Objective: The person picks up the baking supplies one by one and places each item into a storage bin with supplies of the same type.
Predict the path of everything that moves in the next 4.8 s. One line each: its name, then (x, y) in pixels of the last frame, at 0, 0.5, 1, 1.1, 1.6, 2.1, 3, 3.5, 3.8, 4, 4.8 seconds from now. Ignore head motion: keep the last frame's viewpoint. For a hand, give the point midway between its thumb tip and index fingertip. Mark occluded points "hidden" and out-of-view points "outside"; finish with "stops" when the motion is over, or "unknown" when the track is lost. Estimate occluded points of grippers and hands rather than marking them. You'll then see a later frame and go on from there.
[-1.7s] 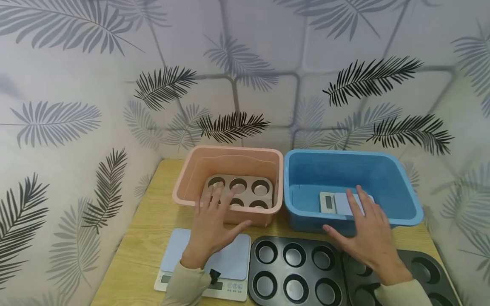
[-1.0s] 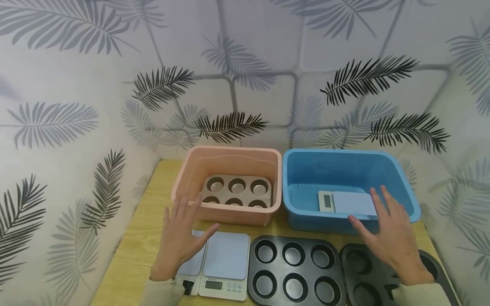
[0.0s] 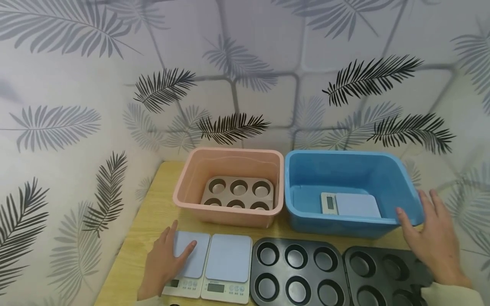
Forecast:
white digital kitchen scale: (185, 263) (185, 263) (186, 263) (185, 262) (185, 262) (185, 260) (159, 258) (162, 243) (175, 231) (191, 216) (243, 178)
left hand: (191, 225) (186, 233) (183, 240) (183, 242) (178, 242) (174, 250) (146, 251) (147, 237) (157, 223) (171, 209) (217, 175)

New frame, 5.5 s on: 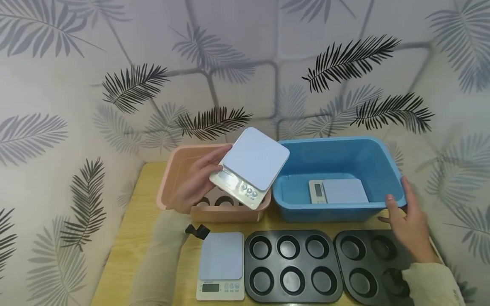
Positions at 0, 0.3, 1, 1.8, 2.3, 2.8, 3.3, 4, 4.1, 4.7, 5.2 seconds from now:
white digital kitchen scale: (250, 167) (259, 159) (305, 160) (329, 167) (335, 173) (341, 182) (339, 183) stops
left hand: (228, 156) (241, 147) (289, 142) (310, 146) (318, 151) (326, 161) (332, 165) (334, 164) (333, 164) (330, 159) (316, 157)

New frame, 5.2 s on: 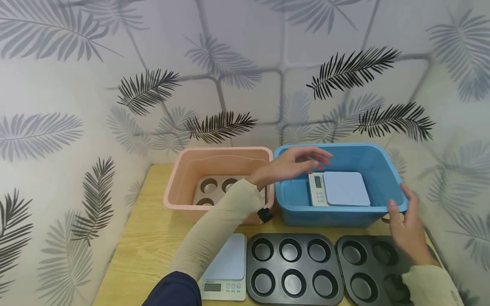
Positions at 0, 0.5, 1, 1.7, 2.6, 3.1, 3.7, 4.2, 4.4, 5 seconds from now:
left hand: (319, 160) (303, 164) (278, 178) (252, 197) (227, 212) (214, 218) (203, 225) (207, 237) (208, 239) (208, 248)

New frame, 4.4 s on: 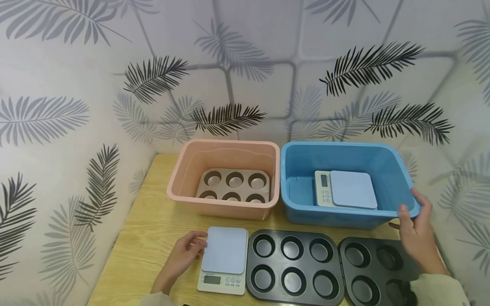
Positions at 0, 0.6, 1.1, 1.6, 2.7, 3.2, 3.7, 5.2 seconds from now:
white digital kitchen scale: (224, 260) (224, 260) (224, 259) (224, 259) (224, 256) (221, 255) (208, 246) (241, 179)
left hand: (210, 232) (210, 241) (211, 246) (212, 248) (207, 256) (204, 250) (190, 242) (213, 170)

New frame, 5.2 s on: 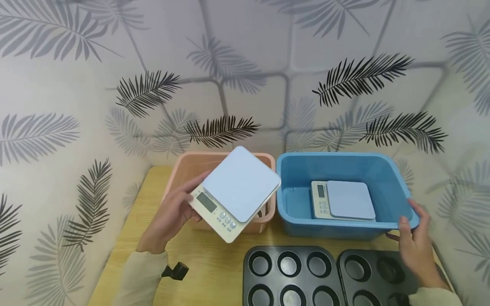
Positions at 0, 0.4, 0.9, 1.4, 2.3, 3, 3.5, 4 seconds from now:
white digital kitchen scale: (234, 194) (263, 187) (290, 177) (316, 176) (348, 184) (352, 193) (357, 198) (351, 205)
left hand: (207, 183) (231, 173) (261, 159) (287, 154) (322, 158) (329, 166) (336, 173) (333, 173)

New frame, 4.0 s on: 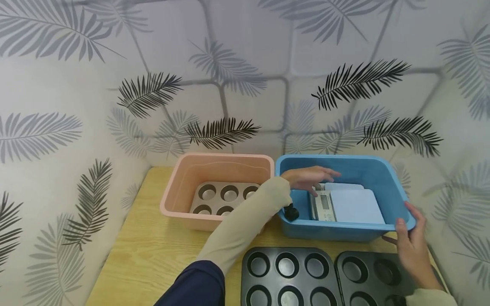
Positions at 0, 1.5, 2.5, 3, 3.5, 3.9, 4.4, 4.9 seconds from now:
left hand: (331, 175) (327, 167) (311, 175) (301, 184) (289, 187) (283, 197) (272, 209) (262, 215)

